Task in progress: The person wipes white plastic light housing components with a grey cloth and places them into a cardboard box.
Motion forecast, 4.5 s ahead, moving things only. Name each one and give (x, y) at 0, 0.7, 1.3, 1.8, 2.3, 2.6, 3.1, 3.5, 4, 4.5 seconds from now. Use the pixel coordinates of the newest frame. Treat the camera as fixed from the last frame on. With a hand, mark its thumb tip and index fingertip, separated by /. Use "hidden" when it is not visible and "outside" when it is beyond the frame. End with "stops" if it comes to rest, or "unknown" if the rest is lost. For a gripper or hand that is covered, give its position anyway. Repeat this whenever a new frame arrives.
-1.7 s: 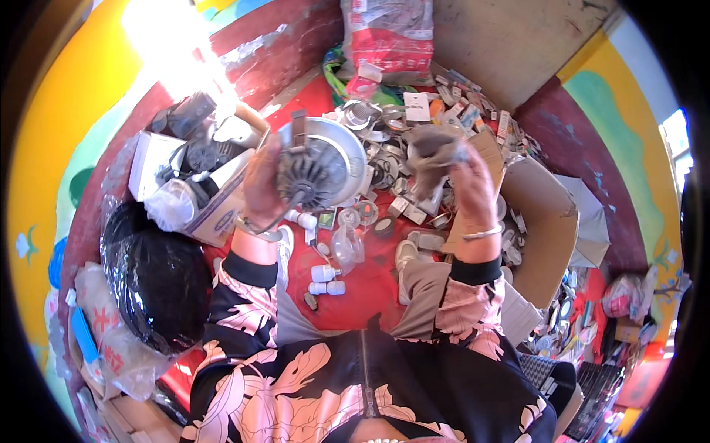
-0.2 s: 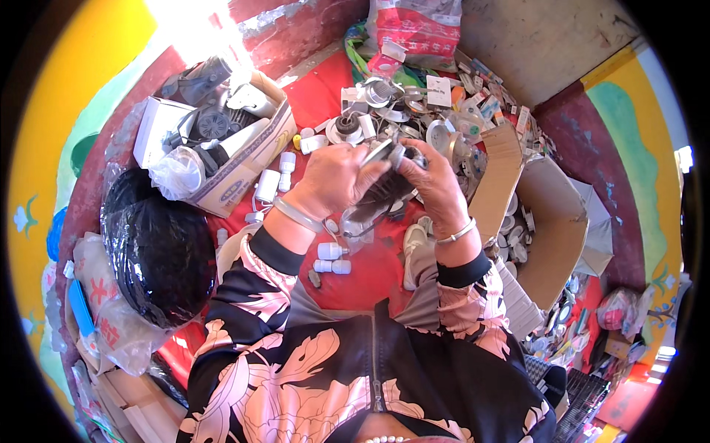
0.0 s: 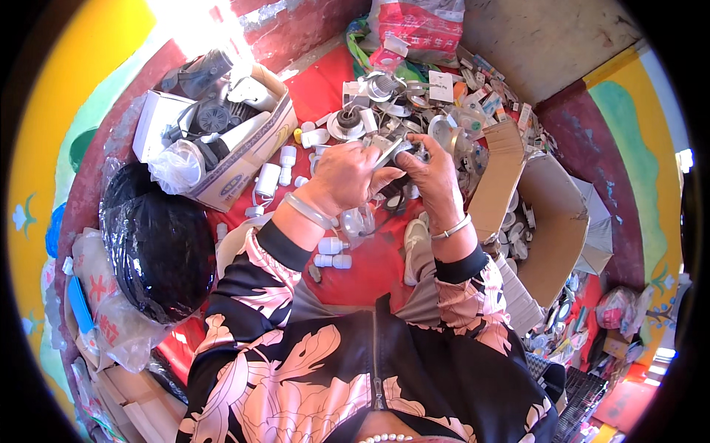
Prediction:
round downlight with black finned heat sink: (388, 168) (392, 168) (385, 162) (382, 156) (380, 162) (361, 138) (347, 125) (336, 113) (358, 111) (373, 115)
grey cloth: (408, 157) (421, 149) (425, 157) (450, 146) (420, 162) (395, 175) (368, 179) (418, 163) (376, 161) (410, 142)
left hand: (399, 175)/(379, 154) (408, 178)/(378, 167) (380, 138)/(365, 149) (354, 113)/(376, 134) (352, 120)/(372, 134) (323, 103)/(352, 112) (297, 106)/(329, 96) (295, 106)/(317, 92) (308, 108)/(346, 99) (326, 106)/(360, 100)
right hand: (398, 155)/(405, 141) (406, 148)/(404, 141) (454, 126)/(447, 121) (481, 125)/(476, 114) (417, 151)/(411, 132) (412, 154)/(405, 135) (380, 164)/(377, 149) (449, 133)/(436, 121) (385, 144)/(396, 120) (395, 146)/(406, 133)

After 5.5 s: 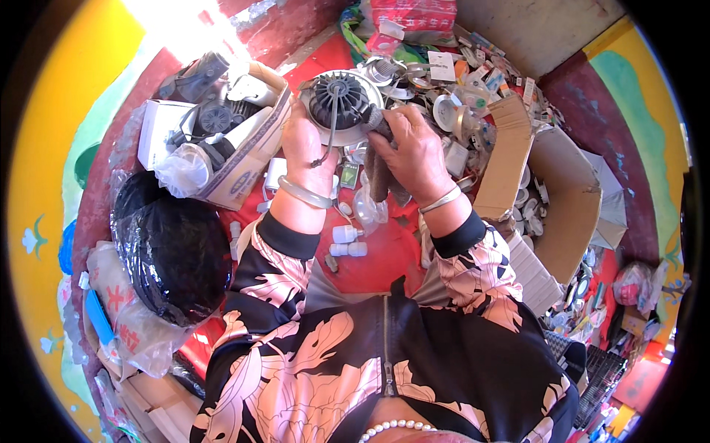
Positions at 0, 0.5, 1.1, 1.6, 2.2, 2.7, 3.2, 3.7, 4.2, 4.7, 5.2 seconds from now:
round downlight with black finned heat sink: (342, 106) (299, 85) (355, 105) (393, 150) (393, 161) (376, 126) (386, 129) (376, 118) (379, 126) (382, 126) (383, 119)
grey cloth: (380, 161) (416, 121) (405, 111) (423, 115) (408, 121) (411, 115) (403, 119) (417, 118) (396, 118) (400, 117) (419, 113)
left hand: (293, 96)/(320, 81) (256, 89)/(273, 67) (293, 88)/(338, 80) (380, 114)/(392, 124) (389, 128)/(395, 133) (361, 95)/(365, 110) (382, 113)/(379, 119) (354, 98)/(362, 106) (374, 110)/(379, 112) (364, 105)/(372, 108) (363, 104)/(367, 105)
right hand: (380, 137)/(387, 120) (466, 99)/(449, 90) (409, 118)/(409, 94) (426, 115)/(420, 102) (419, 122)/(412, 111) (422, 112)/(416, 98) (391, 126)/(403, 105) (427, 110)/(423, 94) (387, 130)/(393, 101) (400, 119)/(405, 97) (420, 121)/(420, 100)

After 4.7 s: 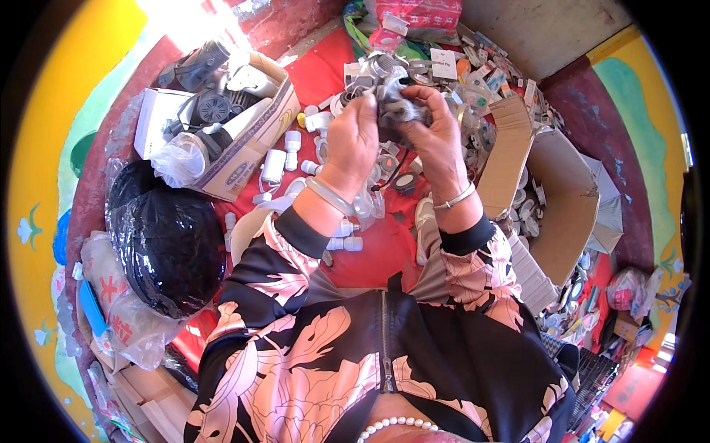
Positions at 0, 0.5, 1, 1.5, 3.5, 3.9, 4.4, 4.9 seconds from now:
grey cloth: (404, 112) (424, 108) (408, 119) (400, 131) (418, 128) (435, 166) stops
left hand: (368, 97)/(376, 102) (368, 97)/(372, 98) (373, 102)/(374, 109) (373, 102)/(372, 111) (340, 87)/(365, 89) (357, 95)/(369, 104) (367, 102)/(369, 116) (349, 91)/(363, 97)
right hand: (404, 113)/(410, 91) (424, 117)/(425, 96) (415, 130)/(414, 124) (411, 138)/(407, 135) (430, 133)/(418, 115) (424, 125)/(423, 126) (418, 132)/(419, 122) (429, 133)/(426, 122)

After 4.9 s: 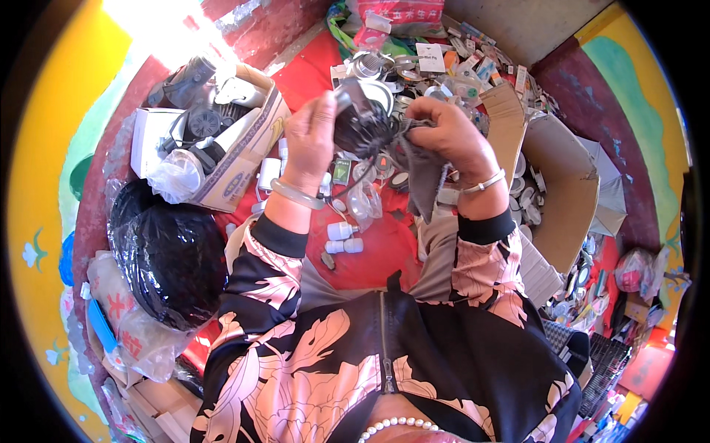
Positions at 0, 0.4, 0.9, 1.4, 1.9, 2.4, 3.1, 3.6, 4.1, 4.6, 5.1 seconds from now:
round downlight with black finned heat sink: (362, 122) (352, 117) (364, 123) (359, 118) (352, 119) (355, 121) (350, 120) (347, 113) (356, 120) stops
grey cloth: (422, 166) (412, 155) (410, 165) (411, 132) (403, 150) (403, 164) (395, 163) (419, 144) (410, 171) (412, 167) (409, 154)
left hand: (326, 96)/(341, 101) (307, 94)/(331, 94) (335, 104)/(345, 112) (314, 93)/(339, 91) (314, 90)/(337, 95) (314, 94)/(336, 90) (313, 96)/(340, 94) (312, 99)/(335, 90) stops
right hand: (412, 130)/(408, 118) (410, 105)/(408, 98) (397, 127)/(399, 123) (411, 106)/(409, 93) (402, 129)/(386, 114) (393, 115)/(388, 107) (386, 114)/(383, 108) (412, 101)/(407, 93) (394, 119)/(390, 112) (396, 119)/(392, 113) (400, 112)/(398, 108)

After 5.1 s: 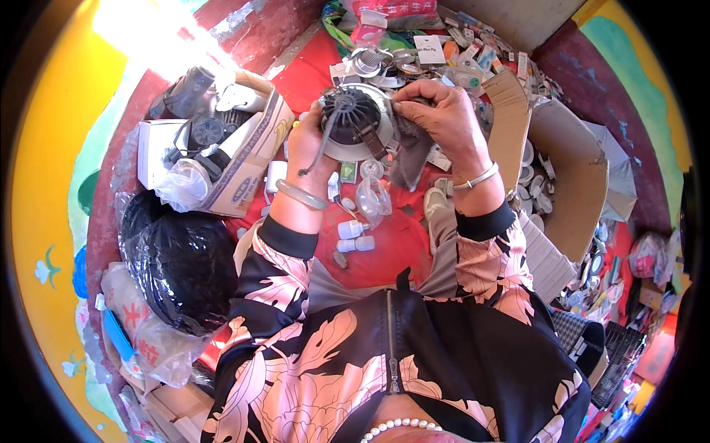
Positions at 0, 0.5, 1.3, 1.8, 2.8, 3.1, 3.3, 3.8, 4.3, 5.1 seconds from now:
round downlight with black finned heat sink: (355, 121) (353, 118) (357, 116) (326, 95) (384, 151) (362, 122) (362, 122) (360, 116) (359, 123) (365, 126)
grey cloth: (410, 150) (409, 166) (400, 151) (389, 160) (441, 161) (475, 110) (457, 88) (401, 109) (399, 136) (416, 142)
left hand: (314, 104)/(337, 98) (311, 103)/(332, 97) (320, 102)/(340, 99) (289, 100)/(310, 85) (361, 114)/(386, 116) (318, 99)/(347, 90) (315, 101)/(344, 91) (315, 97)/(343, 88) (320, 98)/(349, 93) (330, 99)/(355, 94)
right hand: (398, 107)/(396, 104) (389, 122)/(386, 116) (393, 107)/(394, 101) (391, 107)/(389, 106) (421, 119)/(420, 115) (494, 76)/(488, 71) (482, 73)/(478, 57) (403, 116)/(390, 96) (404, 122)/(384, 108) (417, 116)/(406, 107)

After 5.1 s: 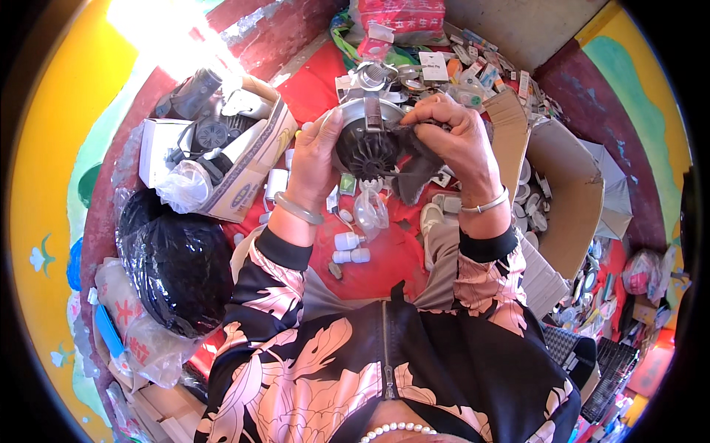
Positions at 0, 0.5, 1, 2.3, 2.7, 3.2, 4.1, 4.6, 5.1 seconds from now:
round downlight with black finned heat sink: (368, 141) (365, 137) (356, 134) (349, 131) (339, 126) (336, 120) (344, 117) (345, 118) (347, 123)
grey cloth: (417, 158) (413, 139) (402, 175) (398, 173) (394, 184) (383, 188) (382, 166) (393, 166) (389, 161)
left hand: (337, 112)/(361, 109) (329, 109)/(358, 105) (314, 109)/(345, 104) (301, 112)/(330, 100) (289, 109)/(321, 93) (285, 108)/(316, 93) (298, 110)/(329, 97) (304, 108)/(333, 93) (307, 110)/(337, 98)
right hand: (419, 133)/(409, 125) (418, 118)/(419, 109) (394, 139)/(387, 127) (394, 135)/(391, 124) (400, 129)/(391, 124) (381, 142)/(374, 130) (385, 117)/(382, 110) (394, 114)/(386, 111) (389, 123)/(382, 118)

